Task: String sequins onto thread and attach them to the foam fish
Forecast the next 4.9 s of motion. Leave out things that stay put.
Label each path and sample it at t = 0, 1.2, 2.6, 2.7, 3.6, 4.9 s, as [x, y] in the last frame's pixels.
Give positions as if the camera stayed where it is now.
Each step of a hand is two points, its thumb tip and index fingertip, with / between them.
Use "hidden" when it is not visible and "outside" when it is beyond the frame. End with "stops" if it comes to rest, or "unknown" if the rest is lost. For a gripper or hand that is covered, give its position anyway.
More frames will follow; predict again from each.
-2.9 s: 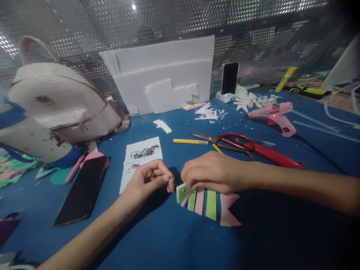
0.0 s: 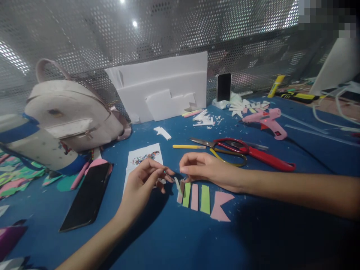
green and pink foam fish: [201, 199] [192, 220] [191, 218] [191, 218] [194, 212] [193, 209]
thin thread with metal ring: [168, 173] [171, 181] [168, 179] [169, 179] [169, 176] [167, 170]
left hand: [164, 168]/[164, 171] [172, 173]/[168, 177] [171, 171]/[168, 175] [170, 171]/[169, 174] [167, 171]/[163, 177] [164, 169]/[160, 177]
right hand: [181, 171]/[183, 172] [182, 180]/[182, 183] [180, 174]/[180, 177] [180, 168]/[181, 171] [176, 160]/[178, 162] [172, 160]/[173, 164]

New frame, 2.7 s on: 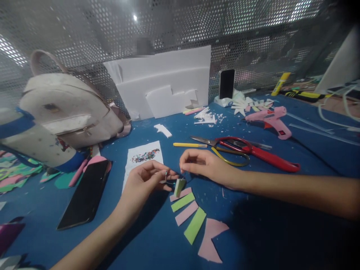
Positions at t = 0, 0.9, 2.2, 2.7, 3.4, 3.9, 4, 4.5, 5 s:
green and pink foam fish: [192, 219] [195, 212] [194, 209] [193, 207] stops
thin thread with metal ring: [169, 178] [170, 175] [167, 169] [168, 174] stops
left hand: [171, 170]/[169, 173] [168, 170]/[164, 176] [165, 168]/[160, 176] [165, 170]/[164, 174] [166, 177]/[168, 177] [167, 176]/[166, 179] [166, 176]/[165, 179] [164, 176]/[165, 178] [163, 178]/[167, 181]
right hand: [181, 167]/[182, 170] [177, 159]/[179, 161] [172, 159]/[174, 163] [171, 169]/[173, 172] [173, 180]/[174, 180] [171, 174]/[172, 174] [172, 175]/[172, 175] [171, 172]/[173, 180] [169, 174]/[173, 179]

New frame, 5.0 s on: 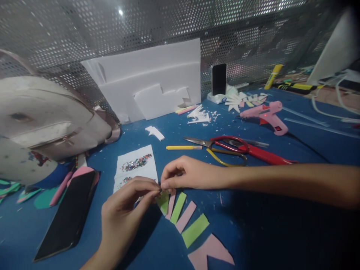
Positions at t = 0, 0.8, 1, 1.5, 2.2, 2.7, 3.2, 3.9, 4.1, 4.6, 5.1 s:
left hand: [155, 191]/[158, 195] [161, 185]/[160, 195] [160, 184]/[159, 192] [159, 185]/[157, 191] [161, 190]/[158, 195] [159, 188]/[157, 194] [158, 190]/[157, 195] [155, 188]/[155, 193] [155, 189]/[155, 193] [154, 188]/[155, 193] [157, 186]/[152, 184]
right hand: [160, 188]/[165, 191] [164, 186]/[168, 185] [164, 189]/[168, 186] [164, 190]/[168, 189] [169, 188]/[167, 189] [169, 194]/[164, 188] [161, 197]/[163, 188] [162, 198]/[162, 191] [160, 199]/[163, 192] [161, 192]/[164, 187] [163, 182]/[167, 179]

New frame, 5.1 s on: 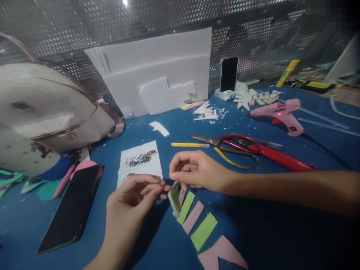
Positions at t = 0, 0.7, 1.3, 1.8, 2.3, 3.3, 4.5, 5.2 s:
green and pink foam fish: [199, 224] [193, 216] [193, 218] [193, 219] [193, 220] stops
left hand: [163, 185]/[158, 183] [162, 185]/[156, 180] [165, 185]/[157, 178] [165, 186]/[157, 179] [165, 183]/[159, 175] [169, 188]/[161, 187] [166, 191]/[169, 189] [167, 189]/[168, 197]
right hand: [170, 181]/[175, 177] [176, 187]/[179, 185] [177, 185]/[179, 185] [177, 187]/[179, 187] [178, 188]/[180, 188] [173, 198]/[177, 203] [175, 188]/[175, 188] [174, 185]/[174, 185]

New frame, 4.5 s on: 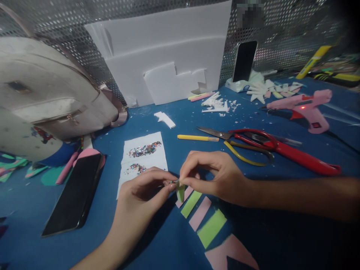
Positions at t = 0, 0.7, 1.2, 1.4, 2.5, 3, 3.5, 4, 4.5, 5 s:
left hand: [173, 184]/[177, 183] [174, 182]/[175, 191] [168, 176]/[169, 187] [169, 177]/[169, 189] [174, 181]/[173, 190] [173, 184]/[171, 189] [172, 185]/[171, 190] [173, 183]/[172, 194] stops
right hand: [184, 183]/[183, 183] [183, 179]/[183, 179] [185, 175]/[186, 177] [184, 178]/[188, 178] [186, 180]/[191, 182] stops

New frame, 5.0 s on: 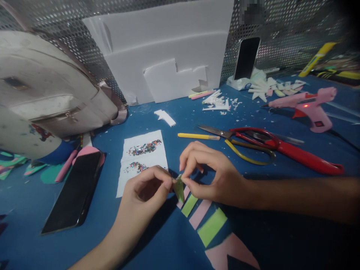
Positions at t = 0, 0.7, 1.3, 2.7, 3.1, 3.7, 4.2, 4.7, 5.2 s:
left hand: [172, 179]/[172, 192] [176, 182]/[176, 192] [177, 184]/[178, 193] [177, 187]/[178, 194] [175, 187]/[179, 193] [172, 183]/[176, 190] [169, 179]/[173, 189] [171, 180]/[175, 190] [166, 176]/[170, 185]
right hand: [186, 178]/[192, 182] [185, 180]/[191, 182] [184, 180]/[189, 182] [183, 182]/[186, 185] [182, 183]/[186, 186] [181, 181]/[185, 183] [183, 173]/[176, 173] [180, 179]/[180, 180] [182, 176]/[181, 175]

